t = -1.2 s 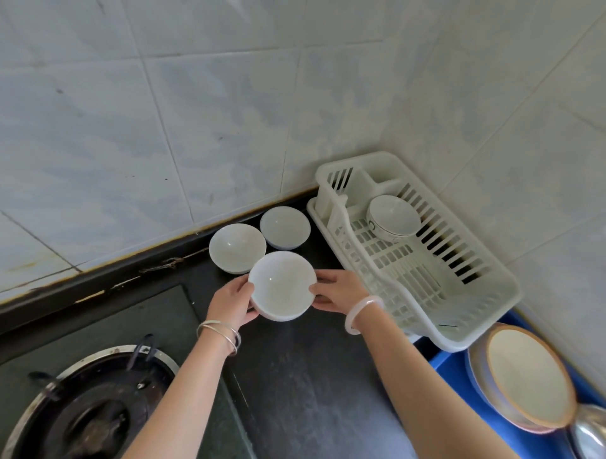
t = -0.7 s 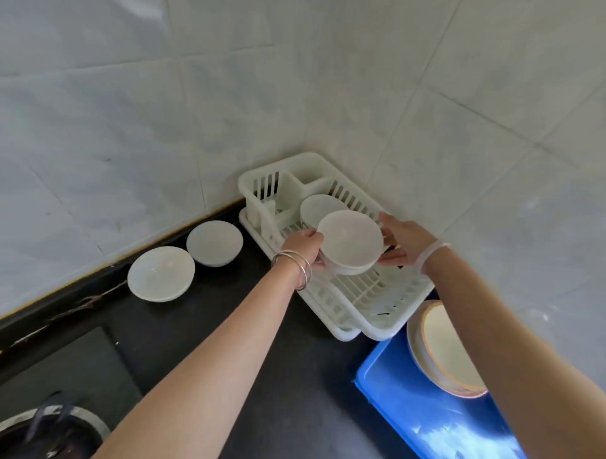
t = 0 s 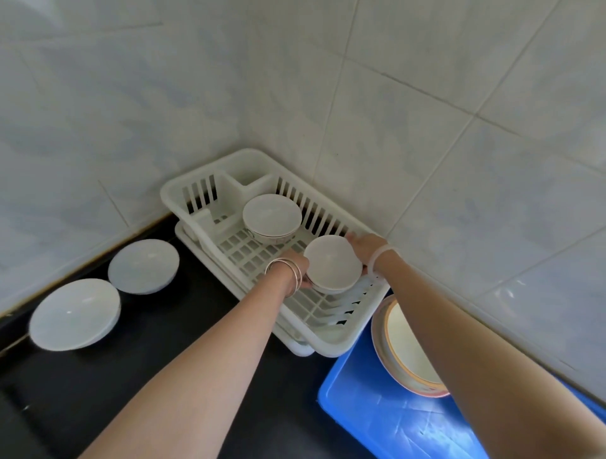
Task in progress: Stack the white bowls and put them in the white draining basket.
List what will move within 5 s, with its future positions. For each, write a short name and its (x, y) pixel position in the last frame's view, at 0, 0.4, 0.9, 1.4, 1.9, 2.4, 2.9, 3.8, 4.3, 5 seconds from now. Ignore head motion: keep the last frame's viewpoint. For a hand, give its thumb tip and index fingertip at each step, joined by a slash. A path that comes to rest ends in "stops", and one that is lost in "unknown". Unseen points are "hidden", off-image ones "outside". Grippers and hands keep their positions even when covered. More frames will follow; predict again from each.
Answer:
shallow white bowl: (144, 266) (144, 266) (144, 266) (144, 266) (143, 265) (112, 259) (70, 307) (142, 249) (271, 239) (273, 259)
wide white bowl: (75, 314) (75, 314) (75, 314) (75, 314) (80, 313) (83, 313) (83, 320) (152, 257) (274, 247) (273, 266)
left hand: (306, 268)/(308, 266) (308, 267)/(311, 264) (305, 261)/(314, 260) (178, 283)/(179, 265) (67, 341)/(22, 313) (51, 336)/(33, 322) (36, 325)/(39, 317) (117, 274)/(105, 244) (248, 237)/(249, 231) (253, 243)/(254, 251)
right hand: (346, 229)/(349, 253) (345, 241)/(350, 255) (352, 241)/(356, 249) (220, 262)/(214, 271) (163, 272)/(177, 270) (143, 263)/(144, 252) (115, 289)/(108, 291) (176, 252)/(179, 236) (294, 254)/(298, 242) (291, 278)/(292, 279)

